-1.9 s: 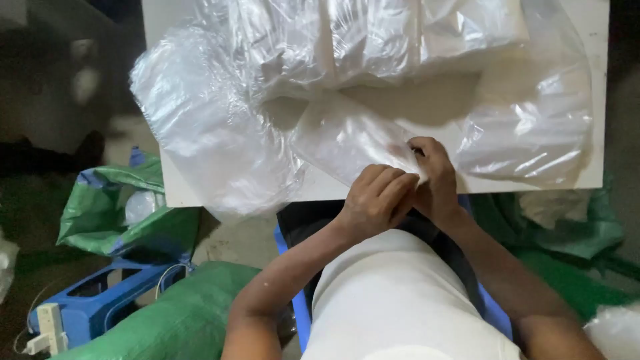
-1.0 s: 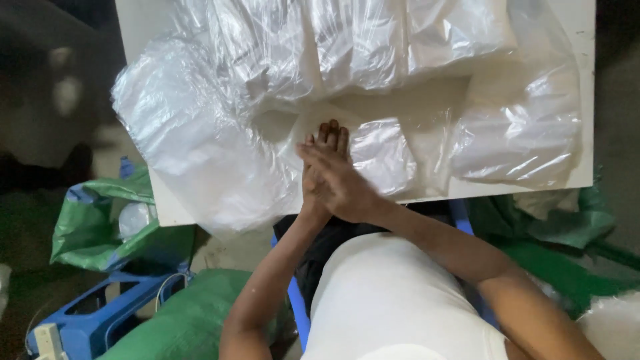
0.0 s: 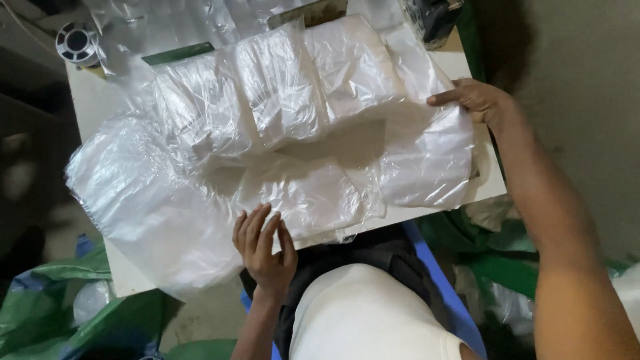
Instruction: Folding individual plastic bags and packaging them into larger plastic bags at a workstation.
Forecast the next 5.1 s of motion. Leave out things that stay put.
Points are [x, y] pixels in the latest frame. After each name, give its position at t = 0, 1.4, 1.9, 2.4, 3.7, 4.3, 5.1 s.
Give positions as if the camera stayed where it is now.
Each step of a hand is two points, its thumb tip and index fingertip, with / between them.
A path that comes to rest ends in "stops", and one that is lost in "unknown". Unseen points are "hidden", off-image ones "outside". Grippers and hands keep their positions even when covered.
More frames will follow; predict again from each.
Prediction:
bundle of translucent plastic bags: [425, 140] [338, 255] [315, 198] [323, 200] [343, 213] [420, 170] [319, 240]
clear plastic packaging bag: hidden hidden hidden hidden [188, 226] [309, 211] [296, 185]
left hand: [280, 221]/[280, 216] [281, 227]/[330, 237] [291, 220]/[266, 208] [311, 202]/[296, 176] [197, 242]/[188, 248] [278, 193]/[291, 196] [291, 210]/[283, 212]
right hand: [429, 103]/[434, 92] [366, 249]/[362, 239] [333, 216]/[345, 195] [289, 220]/[279, 182] [362, 231]/[347, 208] [430, 184]/[440, 171] [340, 247]/[329, 223]

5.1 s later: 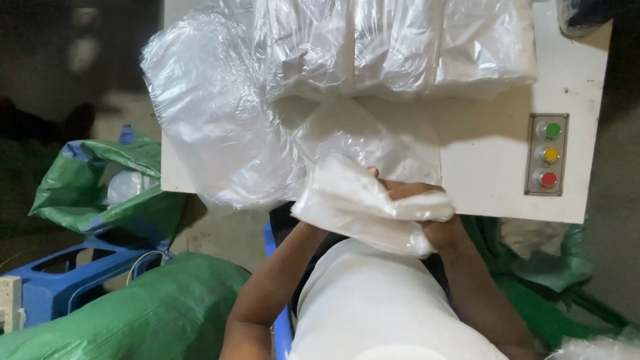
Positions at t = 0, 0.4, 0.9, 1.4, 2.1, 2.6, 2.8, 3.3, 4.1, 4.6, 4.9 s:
bundle of translucent plastic bags: [368, 207] [387, 186] [397, 178] [391, 154] [391, 167] [393, 169] [394, 181] [391, 203] [386, 203] [359, 164] [359, 157]
clear plastic packaging bag: [365, 145] [341, 133] [330, 154] [348, 152] [376, 176] stops
left hand: [352, 168]/[342, 168] [342, 174]/[345, 168] [370, 195]/[367, 198] [419, 225]/[420, 225] [397, 201]/[396, 175] [384, 175]/[385, 145] [381, 193]/[374, 175] [407, 167]/[407, 156] [385, 191]/[377, 187] [348, 183]/[341, 177] [346, 179]/[339, 171]
right hand: [404, 221]/[400, 193] [417, 201]/[408, 179] [408, 202]/[404, 177] [416, 170]/[401, 165] [446, 150]/[451, 130] [378, 163]/[393, 127] [399, 174]/[408, 149] [416, 160]/[416, 156] [442, 158]/[437, 154] outside [607, 32]/[631, 27]

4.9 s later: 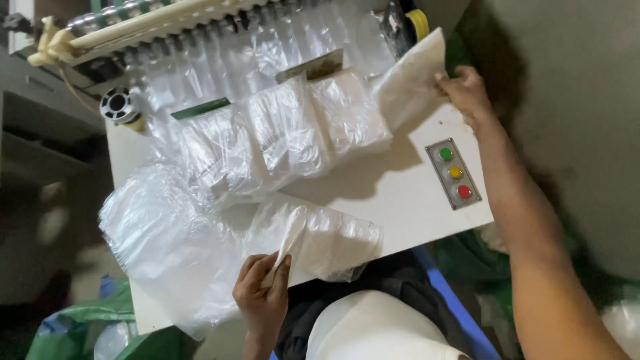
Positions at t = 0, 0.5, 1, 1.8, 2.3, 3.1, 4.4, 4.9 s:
folded packet of white plastic bags: [412, 82] [410, 83] [410, 83] [403, 95] [428, 78] hidden [427, 93] [347, 100]
bundle of translucent plastic bags: [292, 236] [290, 235] [298, 241] [315, 244] [306, 246] [303, 243] outside [351, 321]
left hand: [288, 258]/[280, 254] [288, 255]/[280, 254] [294, 257]/[287, 256] [310, 264]/[305, 260] [303, 268]/[298, 263] [299, 263]/[293, 258] outside outside
right hand: [438, 78]/[452, 70] [449, 157]/[465, 143] [448, 168]/[469, 151] [411, 82]/[395, 65] [450, 74]/[457, 54] [434, 31]/[434, 46] [412, 135]/[415, 124] [350, 130]/[353, 114]

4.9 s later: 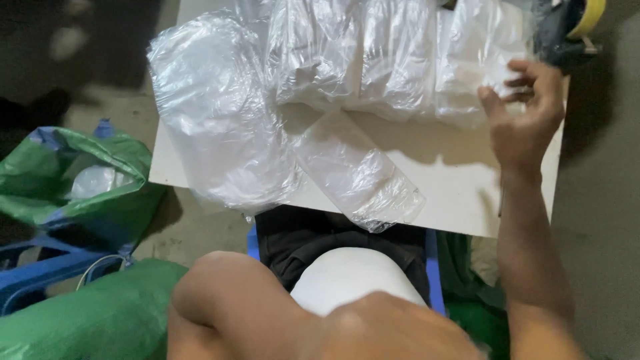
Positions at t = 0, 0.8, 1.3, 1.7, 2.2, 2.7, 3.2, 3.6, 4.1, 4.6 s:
folded packet of white plastic bags: [485, 58] [482, 71] stops
bundle of translucent plastic bags: [410, 267] [389, 212] [377, 211] [378, 218] [385, 227] [382, 168] [379, 161] [384, 172] [425, 187] [423, 66]
clear plastic packaging bag: [358, 172] [392, 195] [374, 210] [375, 217] [377, 227] [375, 170] [375, 163] [382, 173] [424, 187] [423, 66]
left hand: outside [362, 155]/[367, 161] [387, 174]/[381, 170] [379, 205]/[370, 182] [381, 221]/[368, 214] [366, 186]/[364, 180] [370, 182]/[367, 178] [399, 194]/[403, 193] [413, 236]/[415, 229] [387, 229]/[387, 218]
right hand: [484, 90]/[506, 73] [396, 227]/[394, 210] [396, 178]/[393, 168] [389, 203]/[394, 192] [394, 218]/[391, 215] [633, 53]/[623, 51] [574, 71]/[575, 78] [454, 170]/[455, 178] [396, 183]/[398, 193] [424, 122]/[449, 99]

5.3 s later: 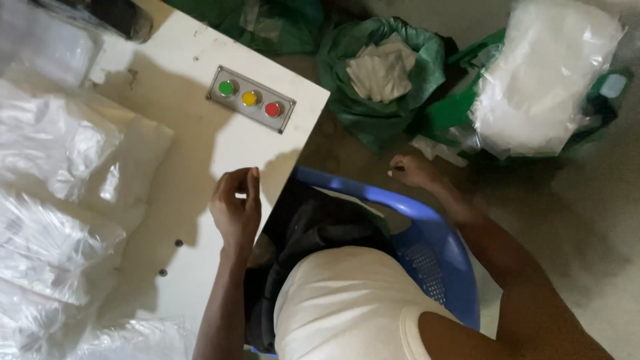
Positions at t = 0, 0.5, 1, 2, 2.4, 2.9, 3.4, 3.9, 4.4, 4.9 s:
open green woven sack: [382, 78] [382, 78] [391, 64] [377, 72] [376, 55] [375, 31] [402, 35] [389, 53] [380, 75] [388, 55]
left hand: [253, 168]/[251, 173] [239, 16]/[238, 7] [241, 5]/[239, 20] outside/[244, 15] outside/[242, 15] outside/[239, 19] [245, 3]/[241, 23] [246, 2]/[240, 24] [246, 7]/[237, 27] [240, 0]/[232, 27]
right hand: [394, 172]/[389, 162] [373, 174]/[374, 168] [360, 130]/[360, 126] [326, 114]/[334, 124] [330, 36]/[330, 49] [377, 42]/[419, 48] [437, 70]/[450, 79] [387, 40]/[398, 34] [369, 115]/[376, 107] [405, 89]/[424, 85]

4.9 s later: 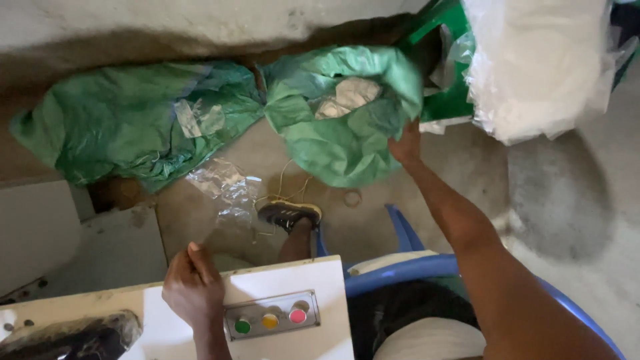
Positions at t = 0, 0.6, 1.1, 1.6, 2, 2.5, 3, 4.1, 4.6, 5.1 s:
open green woven sack: [345, 110] [352, 99] [354, 86] [356, 89] [367, 137] [357, 180] stops
stack of packaged bag bundles: hidden hidden hidden hidden hidden outside outside outside [416, 231] hidden
left hand: [190, 248]/[202, 273] [193, 252]/[204, 273] [195, 239]/[206, 260] [207, 243]/[216, 263] [228, 250]/[217, 230] outside outside outside outside outside
right hand: [385, 132]/[400, 113] [343, 127]/[338, 113] [319, 67]/[320, 38] [368, 148]/[371, 149] [389, 178]/[388, 168] outside outside outside [408, 249]/[390, 226] [405, 182]/[397, 175]

